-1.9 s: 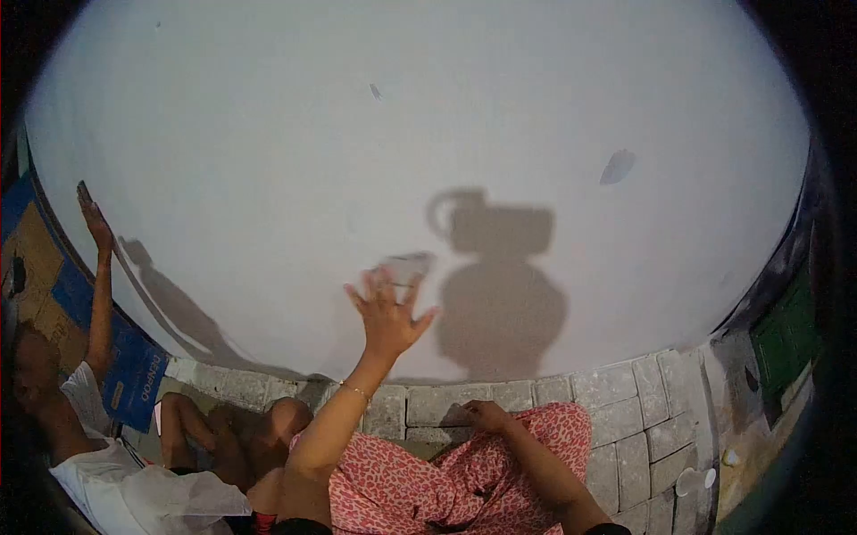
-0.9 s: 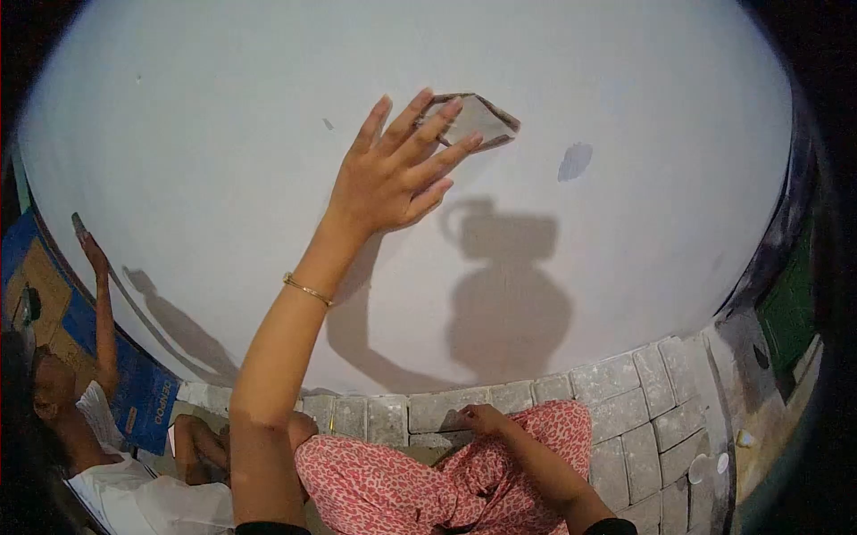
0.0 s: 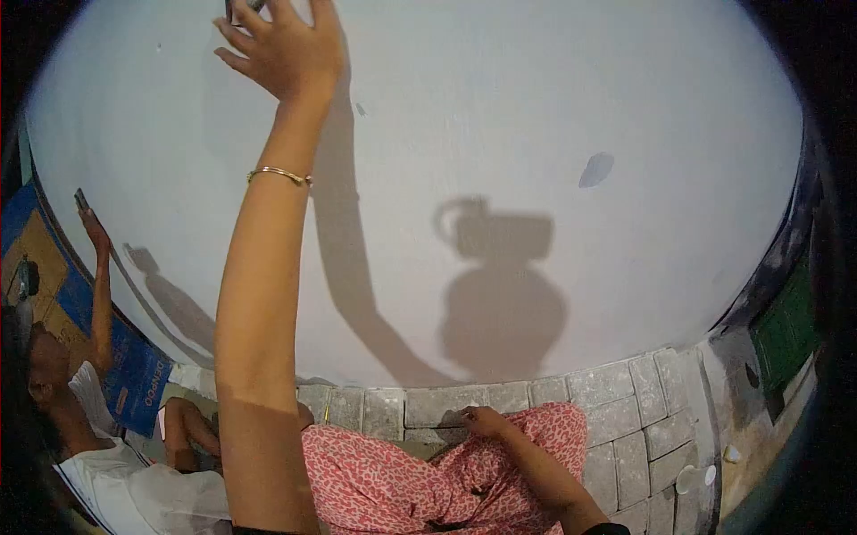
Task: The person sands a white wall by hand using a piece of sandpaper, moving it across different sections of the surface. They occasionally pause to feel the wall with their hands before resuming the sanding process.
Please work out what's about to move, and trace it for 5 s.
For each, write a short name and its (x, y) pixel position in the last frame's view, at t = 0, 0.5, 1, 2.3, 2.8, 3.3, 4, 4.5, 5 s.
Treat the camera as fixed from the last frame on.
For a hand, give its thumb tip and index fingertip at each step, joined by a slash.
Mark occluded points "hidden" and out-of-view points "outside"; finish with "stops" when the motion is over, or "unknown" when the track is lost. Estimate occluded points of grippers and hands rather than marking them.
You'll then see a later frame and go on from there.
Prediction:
folded gray sandpaper: (242, 8) (448, 48) (224, 60) (312, 97) (343, 133) (258, 145) (255, 128) (414, 107) (270, 47)
left hand: outside (454, 129)/(454, 62) (314, 77)/(253, 52) (372, 151)/(327, 107) (383, 188)/(355, 142) (322, 173)/(271, 150) (332, 156)/(280, 131) (437, 181)/(425, 122) (337, 96)/(290, 51)
right hand: (460, 421)/(461, 411) (458, 424)/(461, 416) (516, 216)/(541, 181) (494, 280)/(506, 241) (476, 396)/(473, 390) (470, 400)/(468, 394) stops

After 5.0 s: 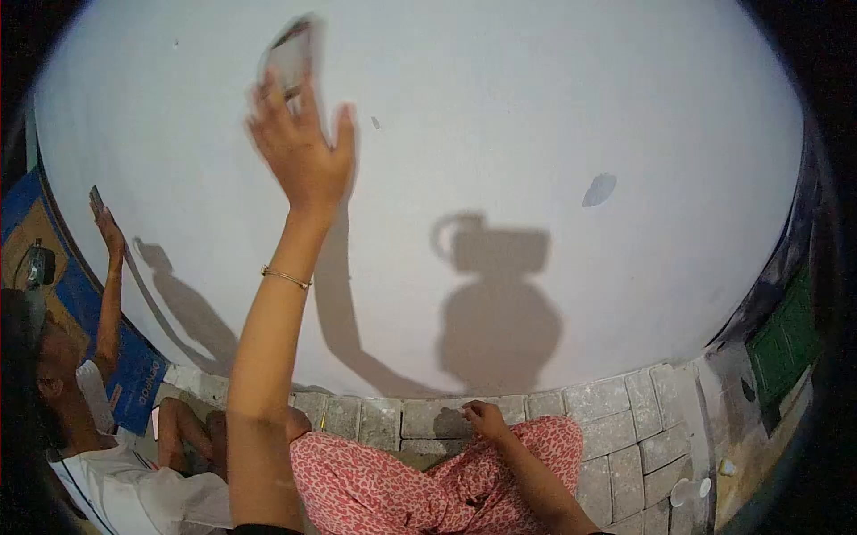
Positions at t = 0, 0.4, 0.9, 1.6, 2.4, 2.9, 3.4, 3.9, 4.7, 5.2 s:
folded gray sandpaper: (291, 58) (344, 140) (425, 190) (495, 79) (460, 73) (399, 69) (334, 242) (367, 86) (442, 163) (530, 135)
left hand: (353, 110)/(310, 63) (392, 202)/(360, 152) (418, 264)/(408, 219) (395, 329)/(352, 302) (378, 319)/(333, 296) (369, 311)/(308, 291) (386, 323)/(319, 293) stops
right hand: (466, 410)/(465, 405) (462, 404)/(457, 393) (412, 258)/(400, 202) (475, 137)/(469, 80) (471, 129)/(437, 89) (395, 142)/(370, 96) (364, 263)/(329, 247) (377, 145)/(347, 100) (443, 217)/(419, 177) (502, 185)/(506, 135)

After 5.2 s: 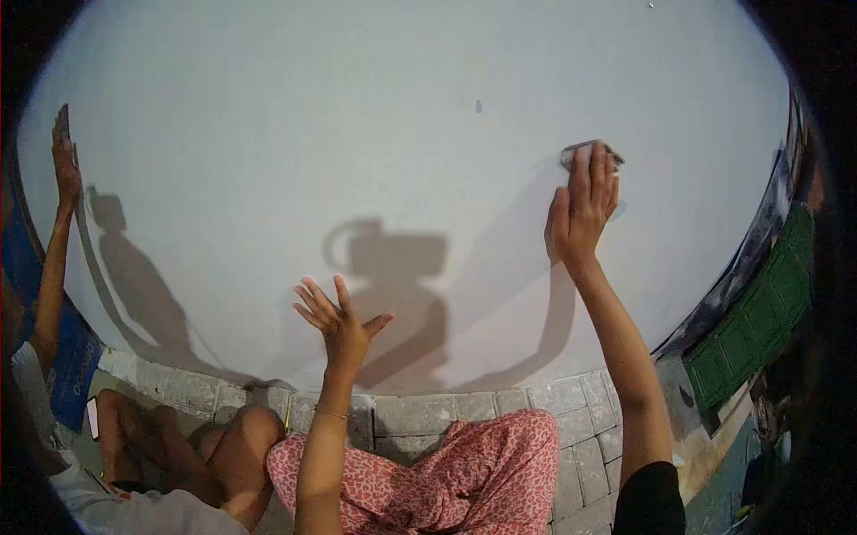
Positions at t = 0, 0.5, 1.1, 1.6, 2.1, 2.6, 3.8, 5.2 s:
folded gray sandpaper: (591, 158) (461, 137) (465, 138) (372, 179) (342, 212) (475, 163) (573, 133) (542, 162)
right hand: (553, 192)/(572, 152) (455, 206)/(440, 157) (471, 199)/(445, 161) (400, 216)/(364, 197) (374, 234)/(336, 223) (485, 220)/(459, 185) (535, 168)/(556, 126) (517, 211)/(522, 167)

